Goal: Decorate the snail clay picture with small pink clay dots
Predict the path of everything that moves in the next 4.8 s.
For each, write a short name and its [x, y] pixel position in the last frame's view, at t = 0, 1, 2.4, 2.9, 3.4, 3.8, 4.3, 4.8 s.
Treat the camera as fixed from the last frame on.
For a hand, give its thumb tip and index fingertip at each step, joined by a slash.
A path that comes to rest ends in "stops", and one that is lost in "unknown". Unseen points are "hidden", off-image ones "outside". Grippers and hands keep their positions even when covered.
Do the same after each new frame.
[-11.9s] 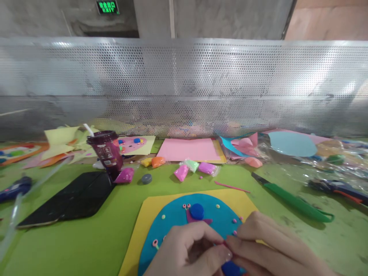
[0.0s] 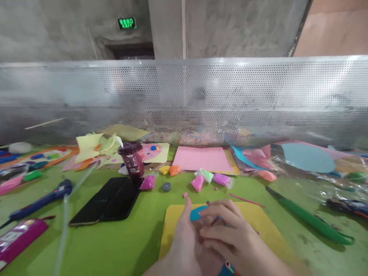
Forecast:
pink clay lump: [186, 195] [187, 192] [265, 198] [244, 186] [245, 188] [246, 193] [249, 195] [234, 184]
pink clay dot: hidden [272, 244] [273, 229] [273, 229] hidden hidden hidden hidden
left hand: [201, 194]/[221, 212] [189, 195]/[185, 195] [269, 199]/[261, 209] [243, 185]/[241, 190] [244, 185]/[241, 191] [245, 189]/[244, 195] [248, 192]/[247, 197] [227, 178]/[227, 181]
right hand: [207, 232]/[201, 238] [282, 241]/[268, 239] [272, 206]/[267, 207] [269, 211]/[265, 214] [261, 226]/[259, 237] [264, 225]/[263, 233] [272, 220]/[266, 224] [270, 212]/[267, 219]

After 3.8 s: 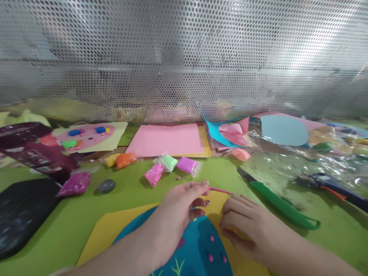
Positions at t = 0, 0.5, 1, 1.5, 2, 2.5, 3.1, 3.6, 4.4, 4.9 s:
pink clay lump: [206, 192] [210, 196] [194, 176] [193, 173] [198, 177] [193, 171] hidden hidden hidden hidden
small pink clay piece: [178, 178] [178, 178] [178, 178] [178, 178] [178, 178] [178, 178] [178, 178] [191, 189] [228, 219] [228, 213]
left hand: [209, 182]/[207, 189] [212, 186]/[210, 192] [189, 166]/[189, 169] [196, 170]/[195, 177] [201, 175]/[200, 181] [195, 168]/[197, 170] [177, 164]/[182, 166] [183, 177]/[184, 184] [234, 220]/[232, 223] [232, 212]/[225, 218]
right hand: [228, 222]/[225, 233] [238, 220]/[230, 227] [236, 208]/[232, 218] [230, 215]/[229, 222] [230, 214]/[226, 222] [227, 208]/[222, 218] [232, 201]/[223, 209] [230, 201]/[224, 206] [245, 225]/[232, 226] [248, 217]/[237, 221]

